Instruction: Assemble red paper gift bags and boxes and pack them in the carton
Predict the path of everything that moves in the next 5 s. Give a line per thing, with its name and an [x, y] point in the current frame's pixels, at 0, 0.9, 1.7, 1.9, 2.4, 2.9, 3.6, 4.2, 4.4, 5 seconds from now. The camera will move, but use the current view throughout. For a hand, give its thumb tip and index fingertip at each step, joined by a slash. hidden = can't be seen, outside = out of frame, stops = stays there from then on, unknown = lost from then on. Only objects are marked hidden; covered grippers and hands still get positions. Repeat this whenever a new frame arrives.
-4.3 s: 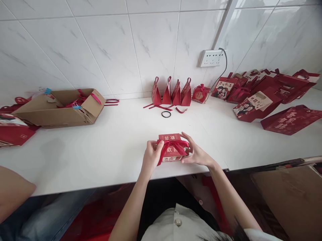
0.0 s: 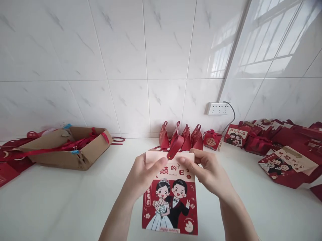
wedding couple gift bag with red loop: [170, 193] [180, 199] [173, 197] [173, 198] [174, 198] [175, 196] [178, 199] [178, 198] [179, 196] [180, 195]
left hand: [169, 157]/[167, 162] [187, 169]/[182, 179] [171, 156]/[173, 168] [170, 155]/[172, 167] [171, 156]/[172, 168] [170, 154]/[173, 164] [175, 161]/[172, 168] [176, 163]/[178, 170] [177, 164]/[181, 171] [175, 165]/[175, 166]
right hand: [180, 156]/[195, 171] [186, 156]/[182, 163] [180, 163]/[176, 164] [181, 162]/[176, 164] [183, 166]/[181, 172] [180, 165]/[179, 164] [181, 162]/[186, 171] [182, 168]/[185, 171] [183, 169]/[188, 173] [182, 165]/[185, 170]

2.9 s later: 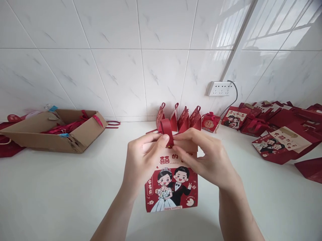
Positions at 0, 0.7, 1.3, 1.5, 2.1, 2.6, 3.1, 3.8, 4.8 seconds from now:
wedding couple gift bag with red loop: [172, 178] [176, 181] [175, 180] [176, 178] [177, 177] [184, 190] [188, 193] [184, 192] [183, 194]
left hand: [167, 135]/[170, 146] [173, 142]/[169, 149] [173, 144]/[176, 151] [175, 144]/[179, 152] [172, 146]/[173, 147] [170, 151]/[171, 147] [168, 152]/[172, 149] [174, 148]/[175, 155] [175, 151]/[175, 160]
right hand: [178, 145]/[177, 145] [179, 143]/[184, 152] [180, 149]/[184, 152] [182, 150]/[187, 154] [180, 146]/[184, 151] [181, 147]/[185, 152] [183, 151]/[188, 157] [182, 149]/[184, 155] [180, 155]/[183, 159]

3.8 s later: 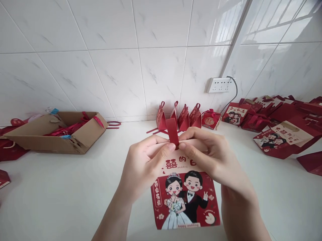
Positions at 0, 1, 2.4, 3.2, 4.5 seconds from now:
wedding couple gift bag with red loop: [184, 187] [183, 189] [120, 202] [159, 178] [190, 155]
left hand: [174, 145]/[174, 152] [174, 147]/[174, 156] [99, 129]/[131, 132] [136, 132]/[136, 142] [178, 162]/[204, 156]

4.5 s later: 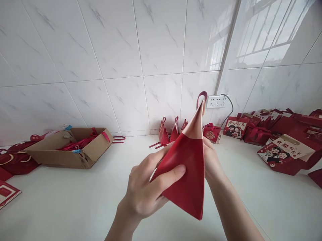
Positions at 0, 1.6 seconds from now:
wedding couple gift bag with red loop: [185, 167] [178, 146]
left hand: [174, 173]/[191, 167] [150, 139]/[160, 139]
right hand: [188, 132]/[184, 137] [193, 146]/[198, 181]

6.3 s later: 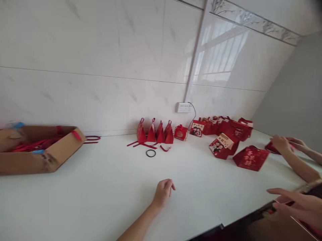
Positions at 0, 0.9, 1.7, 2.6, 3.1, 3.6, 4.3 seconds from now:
wedding couple gift bag with gold loop: [222, 146] [222, 145] [203, 144] [148, 178] [150, 177] [152, 177] [153, 172]
left hand: [172, 180]/[173, 190] [169, 178]/[168, 188] [170, 175]/[168, 182] [127, 141]/[130, 142] unknown
right hand: [255, 196]/[249, 191] [220, 154]/[223, 155] [212, 136]/[213, 140] [148, 145]/[153, 155] unknown

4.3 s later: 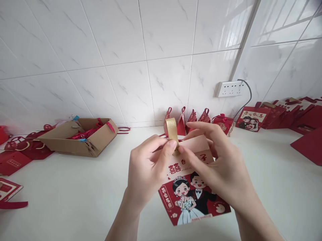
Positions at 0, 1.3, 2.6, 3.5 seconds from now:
wedding couple gift bag with gold loop: [191, 184] [197, 191] [199, 189] [198, 188]
left hand: [172, 141]/[174, 155] [177, 151]/[182, 162] [174, 154]/[184, 160] [184, 154]/[181, 164]
right hand: [182, 146]/[186, 128] [194, 150]/[199, 134] [197, 151]/[199, 141] [195, 153]/[196, 133]

